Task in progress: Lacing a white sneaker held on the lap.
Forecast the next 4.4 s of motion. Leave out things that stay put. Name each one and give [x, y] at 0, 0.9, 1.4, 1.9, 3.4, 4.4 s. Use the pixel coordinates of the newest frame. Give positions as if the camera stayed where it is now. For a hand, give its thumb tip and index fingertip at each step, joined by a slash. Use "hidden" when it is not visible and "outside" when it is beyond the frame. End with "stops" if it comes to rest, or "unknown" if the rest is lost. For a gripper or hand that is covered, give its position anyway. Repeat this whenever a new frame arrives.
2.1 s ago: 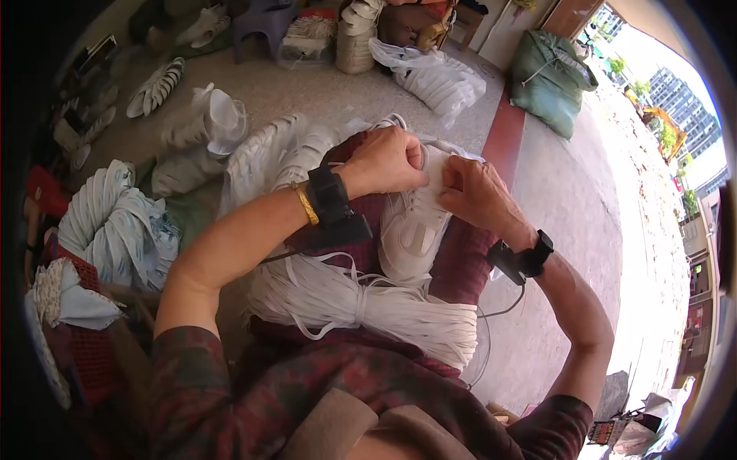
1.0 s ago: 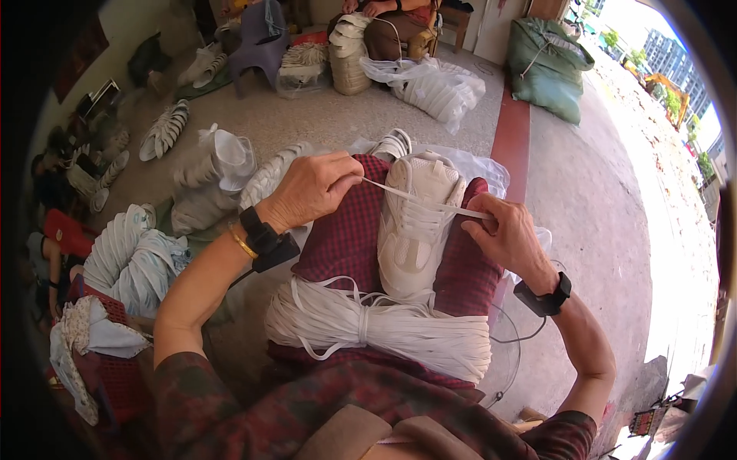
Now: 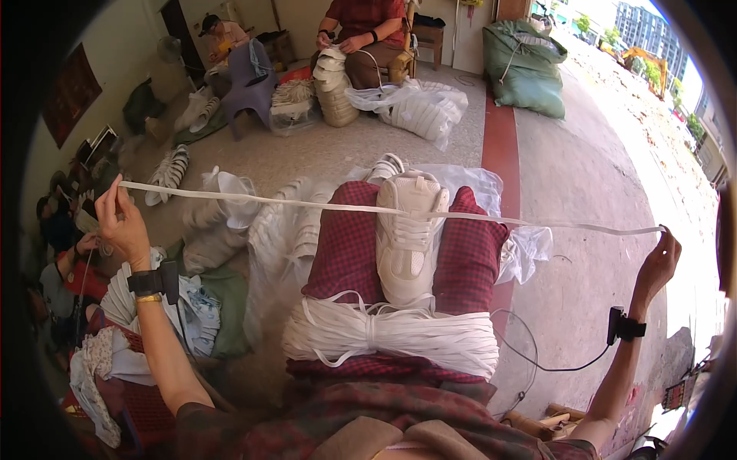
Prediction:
left hand: [125, 185]/[123, 173] [380, 211]/[384, 205] [384, 220]/[382, 204] [384, 213]/[401, 193] [438, 2]/[431, 17] outside
right hand: [663, 236]/[664, 225] [445, 220]/[453, 217] [447, 221]/[440, 208] [447, 219]/[443, 211] [438, 10]/[424, 22] [441, 144]/[435, 143]

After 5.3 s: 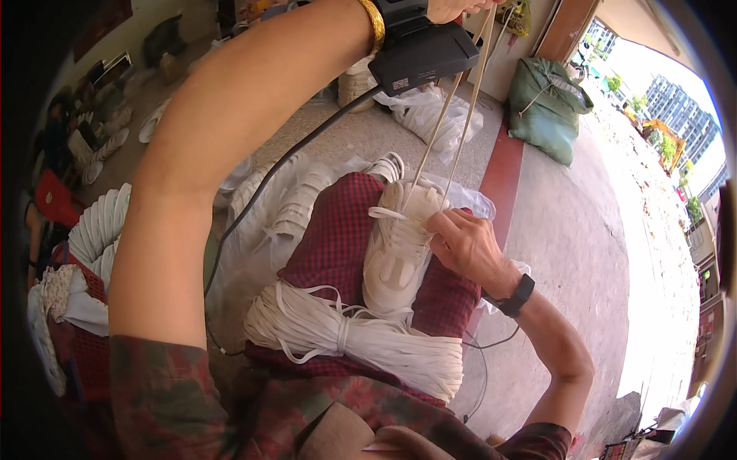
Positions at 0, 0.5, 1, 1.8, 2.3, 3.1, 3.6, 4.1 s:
white flat shoelace: [408, 224] [406, 224] [413, 220] [411, 214] [412, 215] [426, 220] [410, 219] [409, 221]
left hand: outside outside outside [367, 200]/[386, 181] [325, 176]/[337, 170] [181, 136]/[188, 119] [382, 196]/[388, 190] [375, 206]/[380, 199]
right hand: [439, 238]/[437, 228] [457, 228]/[455, 210] [494, 147]/[478, 163] [449, 226]/[446, 212] [470, 231]/[473, 225] [599, 284]/[600, 274] [443, 226]/[443, 224] [444, 227]/[448, 224]

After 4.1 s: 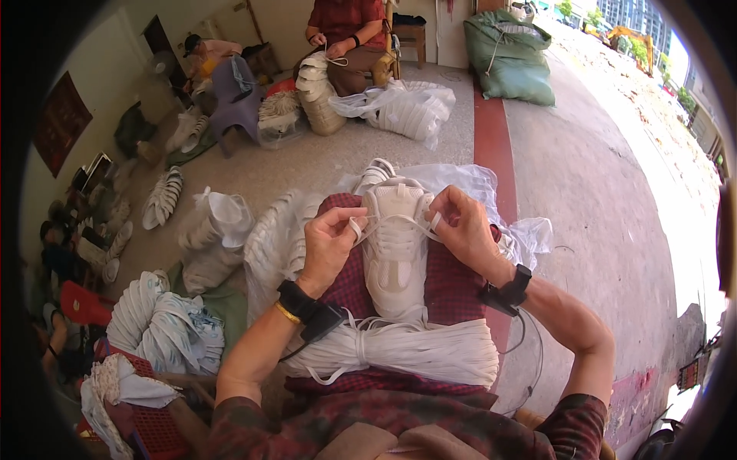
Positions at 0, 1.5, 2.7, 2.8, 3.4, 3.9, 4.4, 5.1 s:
left hand: [361, 219]/[364, 211] [374, 210]/[383, 200] [408, 83]/[408, 100] [413, 31]/[416, 50] [418, 32]/[430, 47] [274, 204]/[279, 203] [331, 209]/[332, 200] [313, 186]/[318, 178]
right hand: [433, 216]/[436, 212] [436, 209]/[427, 203] [405, 77]/[401, 74] [419, 28]/[410, 28] [404, 170]/[395, 161] [496, 209]/[492, 206] [525, 197]/[524, 192] [438, 211]/[432, 209]

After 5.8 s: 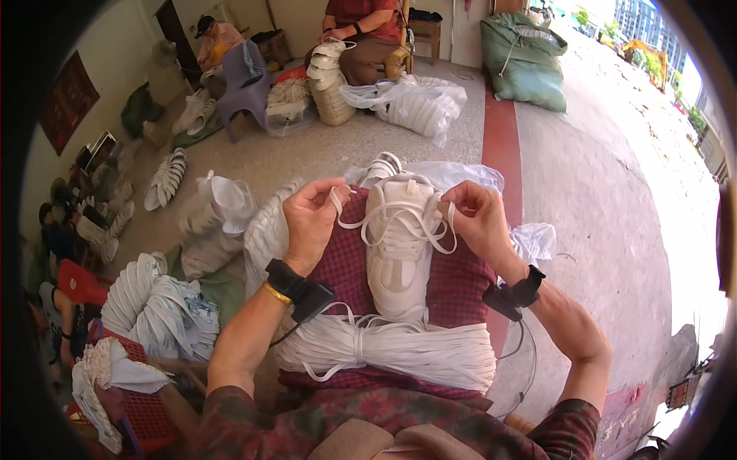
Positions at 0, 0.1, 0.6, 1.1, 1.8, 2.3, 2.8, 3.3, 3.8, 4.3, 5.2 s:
white sneaker upper: [401, 247] [401, 247] [398, 247] [399, 248] [401, 246] [398, 245] [490, 188] [503, 223] [548, 261] [509, 182] hidden
white flat shoelace: [403, 216] [401, 216] [399, 219] [401, 222] [403, 220] [401, 223] [510, 166] [524, 184] [588, 235] [535, 166] hidden
white sneaker upper: hidden hidden hidden hidden hidden hidden [408, 242] [410, 248] [389, 154] [235, 225] [406, 246]
left hand: [344, 189]/[344, 180] [356, 195]/[357, 186] [367, 202]/[369, 200] [375, 207]/[381, 193] [384, 193]/[373, 198] [360, 151]/[361, 147] [371, 187]/[378, 185] [413, 197]/[414, 203] [342, 117]/[363, 113] [204, 178]/[257, 153] [404, 182]/[402, 173]
right hand: [444, 206]/[444, 205] [443, 209]/[443, 206] [448, 207]/[435, 200] [447, 204]/[437, 201] [424, 172]/[429, 180] [417, 183]/[417, 179] [519, 155]/[503, 150] [520, 174]/[521, 186] [553, 221]/[540, 215] [532, 163]/[526, 147] [447, 203]/[438, 163]

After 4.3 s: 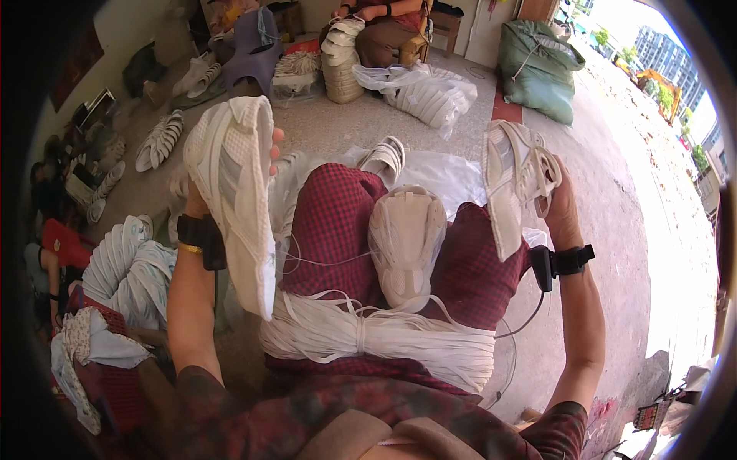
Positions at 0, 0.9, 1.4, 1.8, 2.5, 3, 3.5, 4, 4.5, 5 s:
white sneaker upper: [236, 195] [405, 235] [397, 238] [402, 235] [401, 237] [415, 199] stops
white flat shoelace: hidden hidden hidden hidden hidden [473, 291] [504, 275] [527, 259] [450, 288] [433, 285]
left hand: [206, 141]/[266, 120] [411, 170]/[407, 160] [326, 201]/[328, 177] [365, 208]/[378, 190] [378, 213]/[380, 176] [409, 284]/[409, 278] [402, 288]/[397, 310] [503, 261]/[490, 278] [430, 288]/[418, 289] [439, 286]/[428, 285]
right hand: [539, 169]/[535, 153] [456, 196]/[452, 156] [425, 227]/[436, 176] [423, 238]/[429, 182] [447, 263]/[452, 245] [529, 271]/[515, 281] [653, 263]/[654, 266] [573, 273]/[573, 261] [471, 288]/[467, 294] [447, 282]/[432, 266]

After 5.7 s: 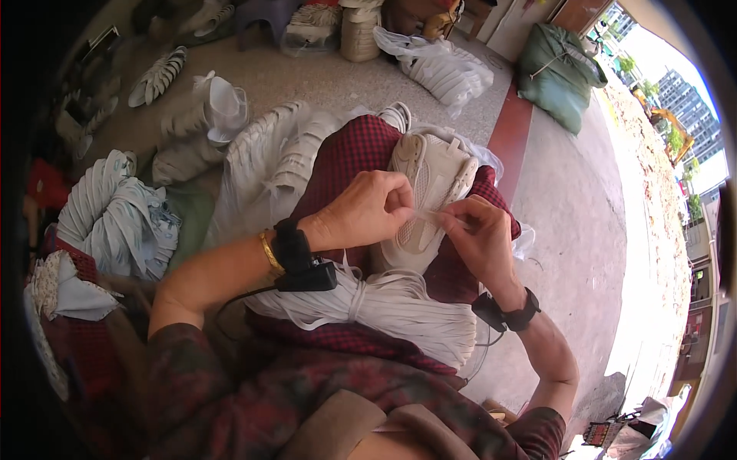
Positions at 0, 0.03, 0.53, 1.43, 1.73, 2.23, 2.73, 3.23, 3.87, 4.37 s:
white flat shoelace: [426, 215] [427, 215] [429, 213] [424, 214] [427, 213] [425, 212] [425, 210] [419, 212] [347, 180] [425, 213]
left hand: [410, 211]/[404, 206] [410, 211]/[404, 206] [410, 214]/[404, 209] [412, 209]/[406, 205] [412, 210]/[407, 204] [414, 208]/[414, 199] [405, 194]/[403, 186] [403, 204]/[405, 195] unknown
right hand: [442, 221]/[446, 218] [441, 220]/[446, 217] [443, 215]/[447, 219] [436, 215]/[447, 218] [440, 209]/[449, 209] [437, 210]/[445, 208] [438, 217]/[441, 210] [429, 220]/[435, 209] [441, 224]/[447, 204] [458, 239]/[464, 231]

